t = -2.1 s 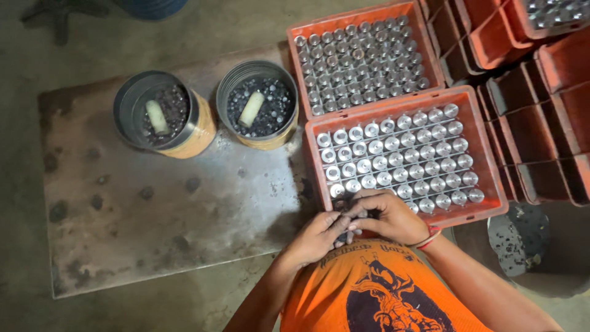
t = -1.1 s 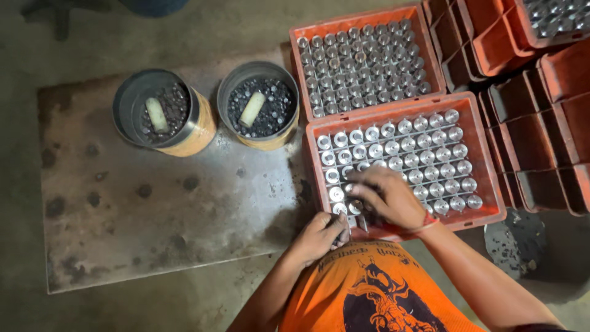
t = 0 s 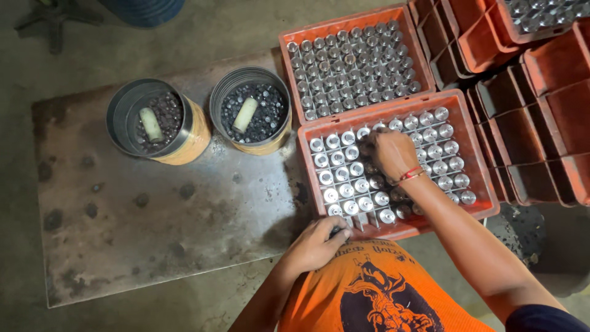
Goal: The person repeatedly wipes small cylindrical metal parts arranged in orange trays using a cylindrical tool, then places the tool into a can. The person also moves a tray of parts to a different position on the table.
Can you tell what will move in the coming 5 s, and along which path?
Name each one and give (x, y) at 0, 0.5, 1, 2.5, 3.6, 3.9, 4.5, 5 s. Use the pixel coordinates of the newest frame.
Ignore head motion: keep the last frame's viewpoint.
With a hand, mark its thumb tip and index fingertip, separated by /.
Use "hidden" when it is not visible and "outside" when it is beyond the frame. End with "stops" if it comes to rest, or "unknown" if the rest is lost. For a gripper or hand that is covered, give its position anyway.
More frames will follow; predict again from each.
handful of small dark discs: (337, 231) (337, 224) (359, 244) hidden (358, 240) (354, 238) (367, 232) (368, 230)
left hand: (347, 232)/(345, 229) (338, 204)/(338, 206) (374, 241)/(371, 251) (389, 254)/(392, 254) (358, 232)/(365, 233) (354, 228)/(352, 225) (372, 219)/(368, 224) (373, 219)/(379, 221)
right hand: (366, 147)/(372, 144) (343, 217)/(341, 205) (402, 129)/(403, 119) (384, 257)/(386, 254) (397, 151)/(399, 148) (402, 150)/(403, 145) (385, 214)/(376, 206) (391, 167)/(387, 163)

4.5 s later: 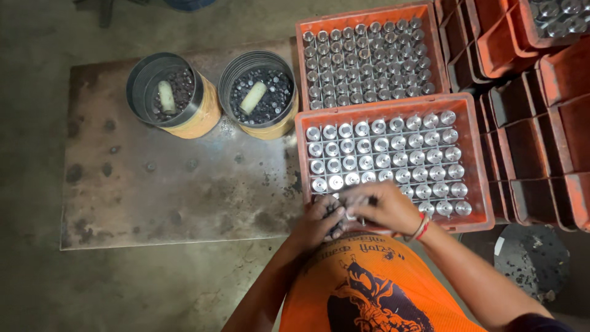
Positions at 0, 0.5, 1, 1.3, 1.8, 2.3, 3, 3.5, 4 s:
handful of small dark discs: (336, 223) (336, 220) (331, 217) (331, 220) (325, 222) (321, 220) (304, 225) (307, 232) (295, 230)
left hand: (342, 211)/(338, 215) (342, 210)/(349, 214) (333, 202)/(340, 206) (333, 208)/(341, 208) (328, 199)/(332, 209) (319, 198)/(329, 210) (308, 207)/(311, 214) (308, 212)/(315, 225) (297, 216)/(300, 218)
right hand: (351, 205)/(345, 197) (373, 163)/(370, 158) (336, 208)/(333, 200) (350, 182)/(353, 168) (351, 181)/(349, 178) (333, 200)/(333, 192) (318, 197)/(317, 184) (313, 197)/(313, 187) (316, 184)/(312, 177)

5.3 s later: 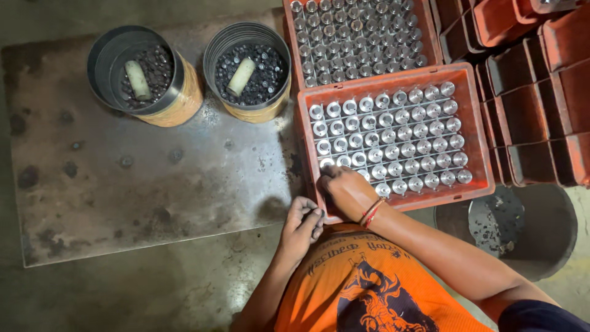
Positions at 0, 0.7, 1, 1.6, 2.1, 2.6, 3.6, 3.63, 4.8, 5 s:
handful of small dark discs: (313, 219) (335, 228) (336, 231) (353, 216) (341, 200) (352, 193) (352, 195) (351, 194) (338, 199) (324, 195)
left hand: (318, 211)/(314, 209) (340, 216)/(340, 216) (340, 230)/(345, 229) (357, 210)/(349, 183) (354, 192)/(359, 195) (366, 189)/(363, 186) (348, 184)/(352, 182) (348, 182)/(352, 182) (330, 181)/(334, 178) (320, 181)/(329, 181)
right hand: (329, 193)/(326, 188) (357, 196)/(357, 186) (363, 181)/(365, 174) (365, 219)/(357, 205) (393, 155)/(387, 148) (381, 159)/(388, 150) (398, 172)/(390, 165) (398, 171)/(390, 164) (368, 173)/(362, 164) (365, 178)/(355, 172)

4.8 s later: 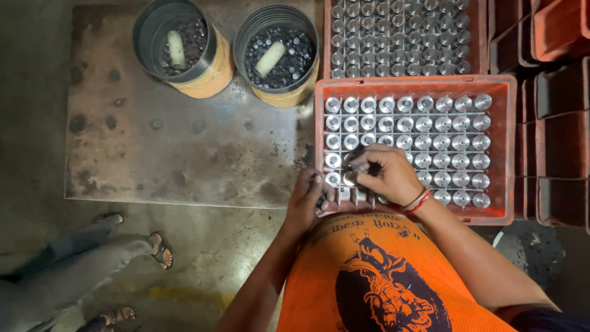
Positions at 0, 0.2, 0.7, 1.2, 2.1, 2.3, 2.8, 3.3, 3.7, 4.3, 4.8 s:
handful of small dark discs: (323, 197) (311, 191) (309, 195) (303, 206) (304, 217) (305, 215) (305, 220) (343, 207) (343, 205) (351, 194) (361, 203)
left hand: (318, 178)/(324, 176) (309, 176)/(319, 178) (311, 179)/(312, 181) (310, 199)/(313, 201) (315, 208)/(317, 214) (315, 208)/(317, 212) (317, 215)/(316, 204) (351, 209)/(353, 202) (346, 201)/(350, 199) (357, 195)/(359, 190) (364, 202)/(368, 198)
right hand: (357, 178)/(353, 167) (356, 182)/(347, 174) (352, 178)/(351, 174) (354, 207)/(355, 207) (354, 213)/(343, 206) (351, 213)/(341, 208) (352, 211)/(338, 202) (391, 173)/(396, 171) (401, 168)/(411, 158) (395, 167)/(401, 157) (408, 183)/(411, 172)

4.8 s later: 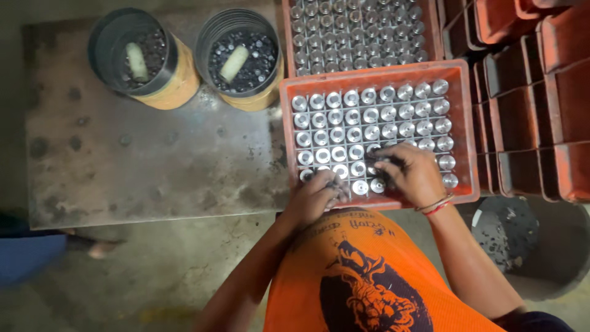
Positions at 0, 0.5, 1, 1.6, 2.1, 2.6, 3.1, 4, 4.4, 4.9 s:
handful of small dark discs: (336, 192) (326, 191) (335, 196) (320, 193) (322, 194) (313, 182) (312, 178) hidden hidden hidden
left hand: (339, 191)/(342, 186) (330, 183)/(340, 185) (338, 189)/(348, 171) (323, 181)/(332, 164) (328, 191)/(338, 166) (308, 185)/(323, 180) (326, 185)/(323, 150) (242, 60)/(240, 50) (260, 62)/(258, 62) (264, 81)/(262, 83)
right hand: (377, 167)/(378, 155) (368, 168)/(373, 162) (340, 193)/(343, 182) (346, 192)/(348, 185) (345, 190)/(353, 180) (373, 193)/(368, 183) (324, 193)/(328, 175) (358, 122)/(364, 122) (406, 125)/(412, 117) (438, 148)/(442, 144)

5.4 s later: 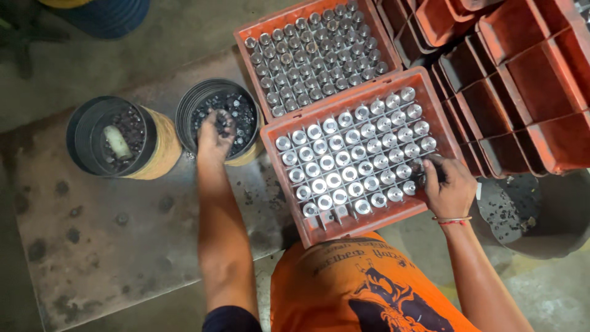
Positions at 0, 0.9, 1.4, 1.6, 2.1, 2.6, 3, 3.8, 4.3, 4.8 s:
handful of small dark discs: (222, 125) (341, 209) (365, 223) (381, 222) (369, 213) (359, 211) (364, 223) (363, 220) (360, 222) (355, 219)
left hand: (212, 100)/(222, 102) (349, 181)/(353, 197) (375, 202)/(374, 217) (400, 230)/(387, 225) (376, 218)/(378, 214) (361, 207)/(358, 203) (365, 216)/(373, 216) (368, 208)/(372, 220) (365, 207)/(367, 209) (362, 205)/(364, 204)
right hand: (427, 161)/(432, 158) (391, 183)/(378, 171) (385, 153)/(383, 140) (384, 132)/(388, 123) (380, 122)/(376, 119) (376, 207)/(368, 201) (389, 147)/(386, 140) (376, 212)/(371, 206) (387, 164)/(387, 157) (381, 184)/(379, 166)

